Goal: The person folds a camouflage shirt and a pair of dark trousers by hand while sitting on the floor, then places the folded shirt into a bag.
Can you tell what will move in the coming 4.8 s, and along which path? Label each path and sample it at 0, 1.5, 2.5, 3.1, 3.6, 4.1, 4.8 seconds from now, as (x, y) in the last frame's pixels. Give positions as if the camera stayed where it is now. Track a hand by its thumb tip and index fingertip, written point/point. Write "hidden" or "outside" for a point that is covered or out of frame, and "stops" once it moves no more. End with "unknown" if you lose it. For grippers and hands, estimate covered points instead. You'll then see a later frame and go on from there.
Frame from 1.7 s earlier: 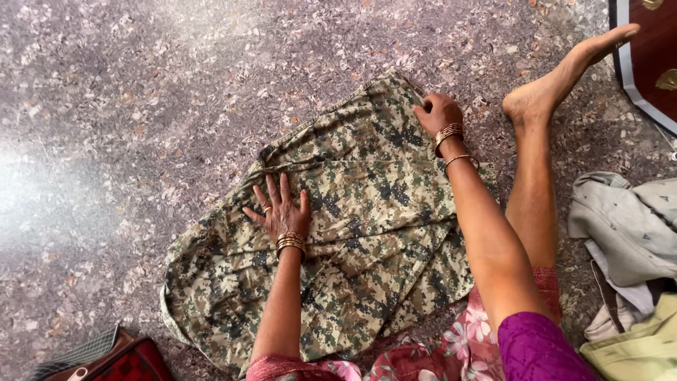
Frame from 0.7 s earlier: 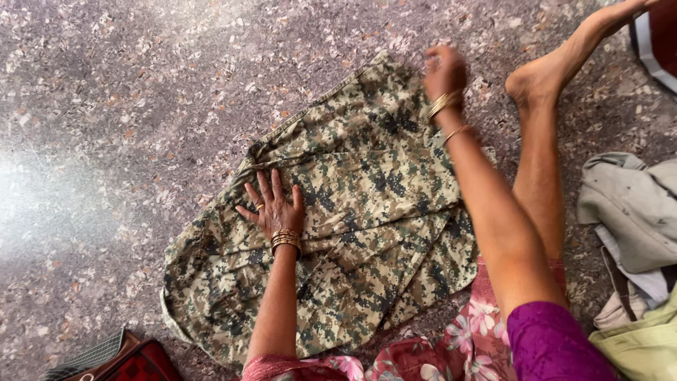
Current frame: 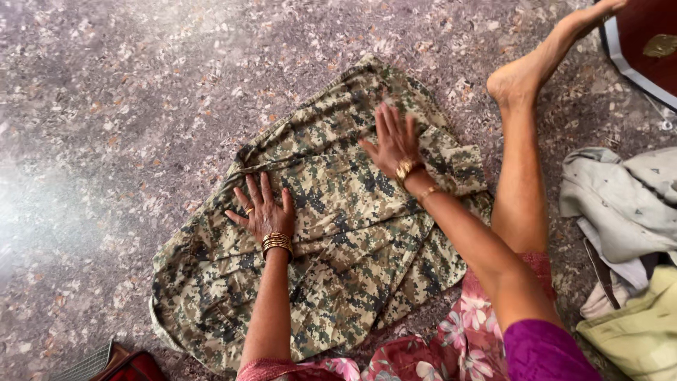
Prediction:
left hand: (283, 188)/(261, 171) (232, 232)/(204, 219) (307, 263)/(284, 241) (307, 253)/(287, 235) (319, 288)/(303, 267) (308, 319)/(290, 302) (282, 342)/(274, 330)
right hand: (364, 131)/(383, 98) (342, 180)/(353, 148) (381, 220)/(381, 185) (373, 225)/(378, 196) (386, 249)/(395, 219) (430, 265)/(431, 237) (486, 278)/(475, 272)

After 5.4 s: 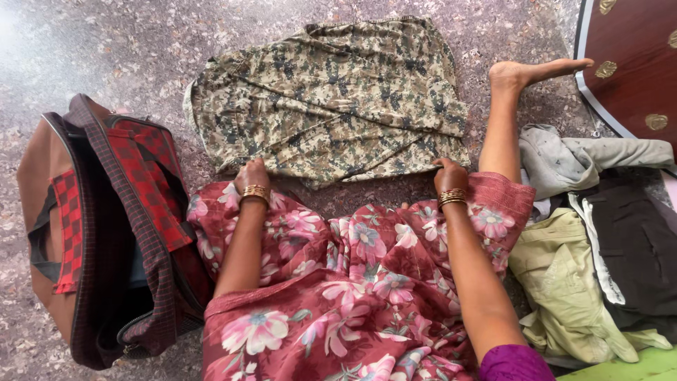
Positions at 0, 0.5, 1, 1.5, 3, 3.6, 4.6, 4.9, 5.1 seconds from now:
camouflage shirt: (333, 106) (334, 92) (332, 101) (338, 100) (330, 113) (330, 113) (339, 113) (332, 118) (333, 120)
left hand: (256, 165)/(258, 166) (248, 134)/(255, 133) (261, 143)/(264, 133) (319, 141)/(313, 123) (306, 143)/(302, 124) (301, 152)/(294, 134) (237, 92)/(224, 68) (233, 94)/(229, 85) (227, 100)/(227, 97)
right hand: (444, 168)/(436, 163) (452, 123)/(449, 118) (424, 100)/(422, 93) (345, 136)/(351, 113) (356, 152)/(354, 136) (388, 135)/(398, 115) (405, 61)/(393, 40) (401, 54)/(392, 52) (410, 53)/(407, 56)

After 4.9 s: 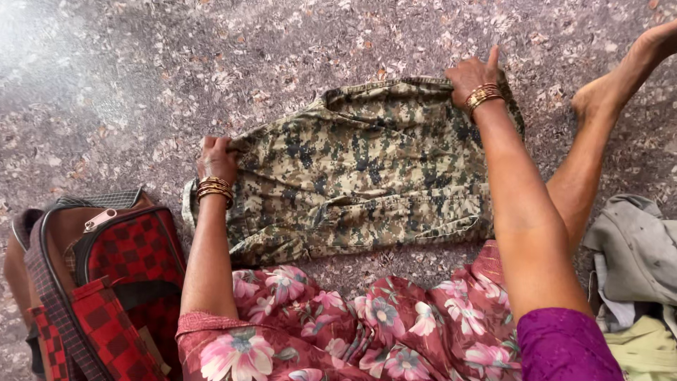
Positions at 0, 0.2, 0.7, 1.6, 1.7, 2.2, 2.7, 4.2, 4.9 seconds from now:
camouflage shirt: (360, 175) (361, 191) (357, 201) (351, 204) (358, 201) (356, 195) (356, 195) (356, 195) (366, 184)
left hand: (233, 153)/(228, 140) (223, 174)/(223, 171) (230, 209)/(226, 205) (317, 171)/(304, 152) (336, 171)/(322, 148) (325, 180)/(315, 156) (322, 178)/(312, 155) (333, 232)/(322, 204) (285, 199)/(282, 181)
right hand: (463, 89)/(451, 81) (478, 97)/(473, 100) (482, 151)/(474, 149) (371, 168)/(370, 148) (341, 173)/(341, 147) (406, 165)/(417, 137) (477, 135)/(495, 110) (425, 215)/(437, 191) (501, 174)/(493, 155)

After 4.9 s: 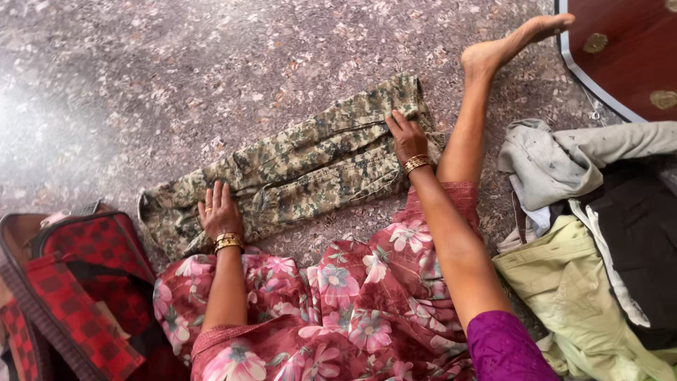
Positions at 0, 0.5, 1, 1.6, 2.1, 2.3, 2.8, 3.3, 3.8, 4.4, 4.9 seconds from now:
left hand: (232, 199)/(226, 184) (229, 197)/(224, 185) (233, 196)/(221, 188) (286, 175)/(280, 159) (271, 198)/(274, 187) (271, 199)/(272, 187) (303, 190)/(290, 166) (300, 189)/(288, 167) (295, 182)/(277, 162) (221, 176)/(198, 167) (202, 176)/(184, 164)
right hand: (402, 131)/(389, 117) (401, 122)/(392, 114) (399, 129)/(392, 120) (380, 141)/(370, 134) (379, 154)/(372, 147) (380, 159)/(374, 152) (376, 154)/(375, 141) (323, 146)/(335, 121) (367, 127)/(385, 110) stops

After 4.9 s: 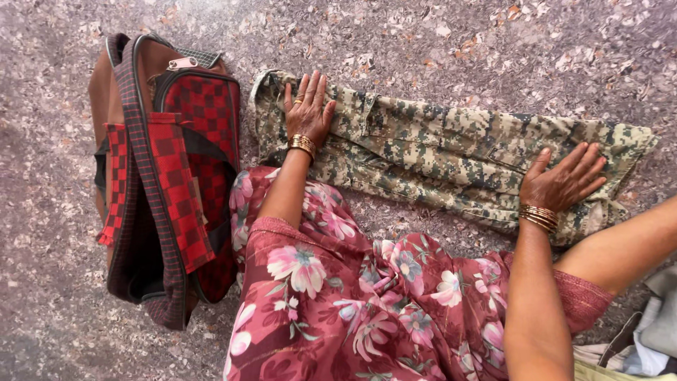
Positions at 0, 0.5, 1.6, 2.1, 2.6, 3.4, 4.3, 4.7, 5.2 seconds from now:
camouflage shirt: (439, 156) (439, 156) (439, 156) (439, 156) (439, 156) (428, 154) (383, 163) (373, 171) (367, 158)
left hand: (332, 103)/(321, 78) (322, 122)/(309, 93) (320, 115)/(313, 98) (437, 174)/(445, 145) (426, 167)/(435, 140) (519, 204)/(525, 170) (446, 167)/(486, 164) (440, 188)/(440, 171) (439, 187)/(438, 171)
right hand: (546, 150)/(586, 144) (557, 154)/(598, 148) (548, 159)/(591, 152) (551, 172)/(595, 159) (547, 208)/(591, 202) (576, 218)/(572, 213) (482, 206)/(511, 190) (443, 237)/(451, 210) (478, 181)/(501, 155)

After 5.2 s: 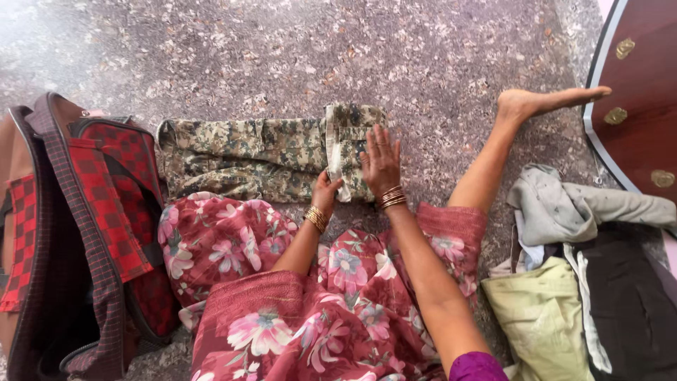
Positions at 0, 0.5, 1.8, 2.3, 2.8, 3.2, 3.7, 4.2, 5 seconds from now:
camouflage shirt: (277, 157) (282, 156) (283, 157) (283, 157) (283, 157) (298, 153) (304, 163) (289, 158) (286, 163)
left hand: (342, 178)/(338, 167) (368, 173)/(356, 151) (359, 174)/(355, 152) (363, 147)/(358, 128) (362, 149)/(357, 129) (367, 160)/(355, 138) (374, 172)/(371, 159) (326, 171)/(333, 167) (339, 171)/(338, 147)
right hand: (363, 152)/(370, 129) (359, 157)/(358, 138) (365, 135)/(380, 120) (367, 146)/(380, 127) (370, 161)/(390, 145) (387, 162)/(396, 158) (379, 174)/(401, 156) (321, 189)/(330, 162) (339, 172)/(344, 151)

